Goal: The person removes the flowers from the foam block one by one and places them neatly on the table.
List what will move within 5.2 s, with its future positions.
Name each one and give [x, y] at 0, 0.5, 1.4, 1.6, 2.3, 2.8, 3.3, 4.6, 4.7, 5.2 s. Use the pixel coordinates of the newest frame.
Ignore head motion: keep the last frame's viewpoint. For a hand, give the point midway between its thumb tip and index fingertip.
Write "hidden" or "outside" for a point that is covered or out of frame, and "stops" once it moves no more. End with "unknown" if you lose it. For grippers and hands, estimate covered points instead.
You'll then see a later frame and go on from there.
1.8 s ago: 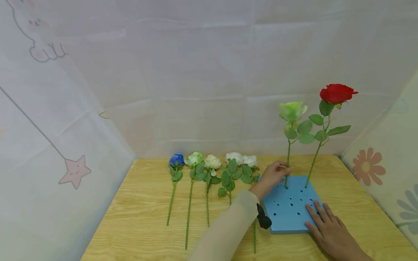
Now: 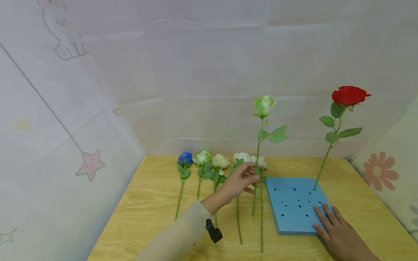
light green rose: [259, 146] [240, 153] [213, 163] [205, 167] [181, 175] [173, 179] [168, 182] [158, 186] [158, 187] [161, 190]
left hand: [255, 171] [234, 175] [206, 182] [199, 184] [176, 189] [168, 189] [162, 192] [152, 196] [151, 197] [154, 200]
right hand: [309, 219] [308, 219] [309, 218] [308, 220] [307, 230] [307, 227] [307, 226] [307, 232] [307, 231] [306, 227]

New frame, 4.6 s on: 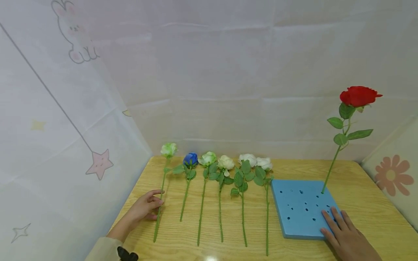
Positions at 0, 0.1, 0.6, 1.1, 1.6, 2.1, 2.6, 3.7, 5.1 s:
left hand: [157, 196] [157, 196] [159, 200] [160, 201] [159, 203] [159, 196] [185, 181] [253, 174] [320, 181]
right hand: [314, 236] [314, 235] [313, 231] [316, 222] [317, 223] [317, 222] [314, 226] [316, 223] [311, 246]

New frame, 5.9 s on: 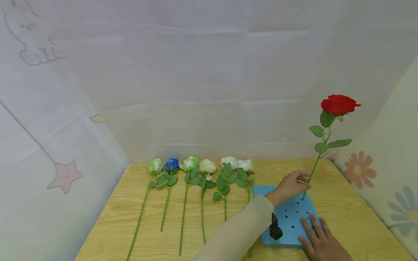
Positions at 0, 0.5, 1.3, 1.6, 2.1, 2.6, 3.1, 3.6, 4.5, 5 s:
red rose: [326, 141] [338, 149] [320, 136] [303, 138] [259, 139] [223, 148] [193, 157] [165, 168] [130, 189] [124, 199]
left hand: [306, 181] [310, 183] [306, 175] [291, 175] [252, 169] [217, 175] [187, 183] [156, 192] [122, 206] [116, 214]
right hand: [294, 229] [294, 229] [290, 237] [292, 249] [293, 252] stops

